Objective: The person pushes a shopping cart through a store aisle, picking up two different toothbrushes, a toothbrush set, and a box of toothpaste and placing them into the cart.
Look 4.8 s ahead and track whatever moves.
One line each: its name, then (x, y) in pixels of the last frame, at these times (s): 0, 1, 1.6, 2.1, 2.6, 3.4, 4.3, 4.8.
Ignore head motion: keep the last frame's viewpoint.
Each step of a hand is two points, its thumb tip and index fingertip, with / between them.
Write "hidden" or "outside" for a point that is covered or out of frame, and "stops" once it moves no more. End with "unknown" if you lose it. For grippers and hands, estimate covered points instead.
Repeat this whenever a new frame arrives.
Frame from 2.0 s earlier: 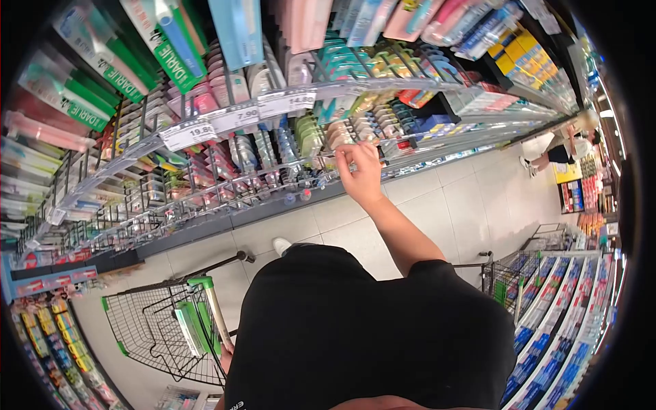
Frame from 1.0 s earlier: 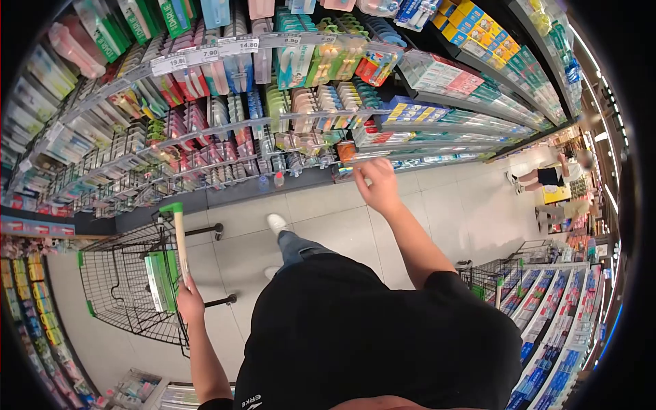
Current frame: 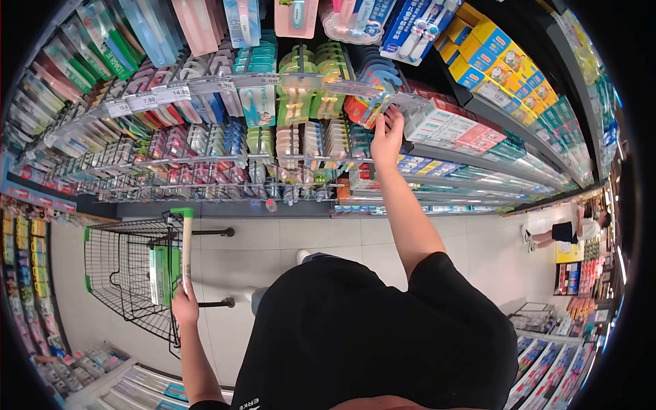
wire shopping cart with green trim: (138, 272) (176, 275) (188, 301) (197, 296) (196, 291) (180, 297) (188, 281) (186, 278)
red and blue cartoon toothbrush pack: (369, 107) (366, 129) (236, 243) (227, 285) (233, 280) (231, 276) (227, 281) (228, 281)
left hand: (188, 282)/(187, 290) (228, 290)/(225, 300) (256, 297)/(243, 292) (224, 312)/(228, 308) (228, 301)/(236, 305) (231, 301)/(213, 291) (243, 303)/(242, 308) (240, 302)/(246, 310)
right hand: (379, 115)/(390, 105) (382, 133)/(380, 131) (249, 238)/(247, 235) (260, 274)/(269, 267) (253, 272)/(266, 267) (255, 273)/(264, 269) (245, 245)/(258, 246) (325, 118)/(334, 106)

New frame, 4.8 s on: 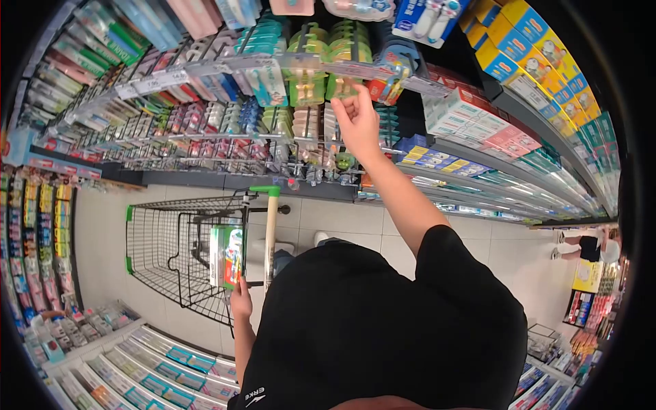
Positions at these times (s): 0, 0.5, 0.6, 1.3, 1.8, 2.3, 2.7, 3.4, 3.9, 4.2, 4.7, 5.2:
wire shopping cart with green trim: (195, 249) (194, 252) (195, 252) (194, 254) (194, 253) (194, 254) (194, 254) (193, 251) (192, 253) (184, 252) (159, 219) (159, 219)
left hand: (241, 279)/(248, 287) (244, 279)/(249, 287) (244, 279)/(249, 287) (243, 279)/(249, 287) (243, 278)/(248, 286) (243, 279)/(247, 286) (244, 279)/(247, 284) (243, 280)/(246, 285) (237, 278)/(244, 287) (232, 281)/(227, 286) (346, 192)/(351, 162) (428, 100)/(426, 80)
right hand: (335, 101)/(346, 88) (362, 66)/(368, 53) (360, 61)/(366, 52) (365, 65)/(367, 65) (323, 96)/(334, 86) (313, 75)/(323, 57) (325, 84)/(331, 80) (428, 136)/(433, 134) (399, 220)/(406, 217) (402, 257)/(410, 256) (425, 285)/(430, 285) (443, 290)/(446, 291)

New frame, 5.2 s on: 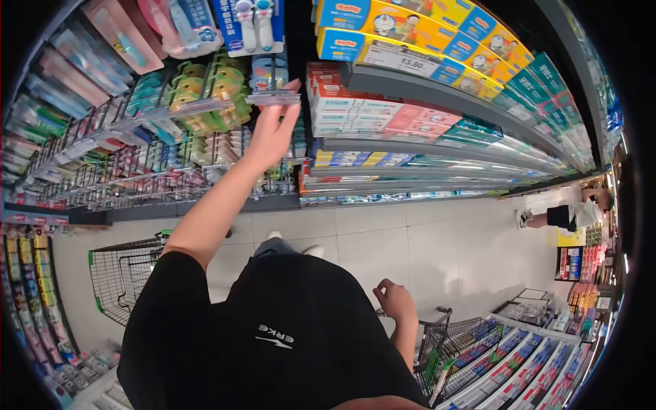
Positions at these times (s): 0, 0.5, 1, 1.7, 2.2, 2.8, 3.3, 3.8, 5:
left hand: (295, 106)/(295, 85) (325, 80)/(325, 66) (324, 80)/(327, 72) (324, 81)/(325, 72) (322, 78)/(325, 77) (318, 113)/(306, 76) (339, 124)/(297, 68) (344, 128)/(307, 68) (335, 117)/(322, 90)
right hand: (375, 290)/(381, 290) (348, 290)/(353, 292) (343, 292)/(348, 294) (344, 299)/(348, 301) (347, 312)/(351, 312) (344, 309)/(347, 310) (344, 306)/(347, 307) (344, 307)/(347, 308) (327, 323)/(329, 323)

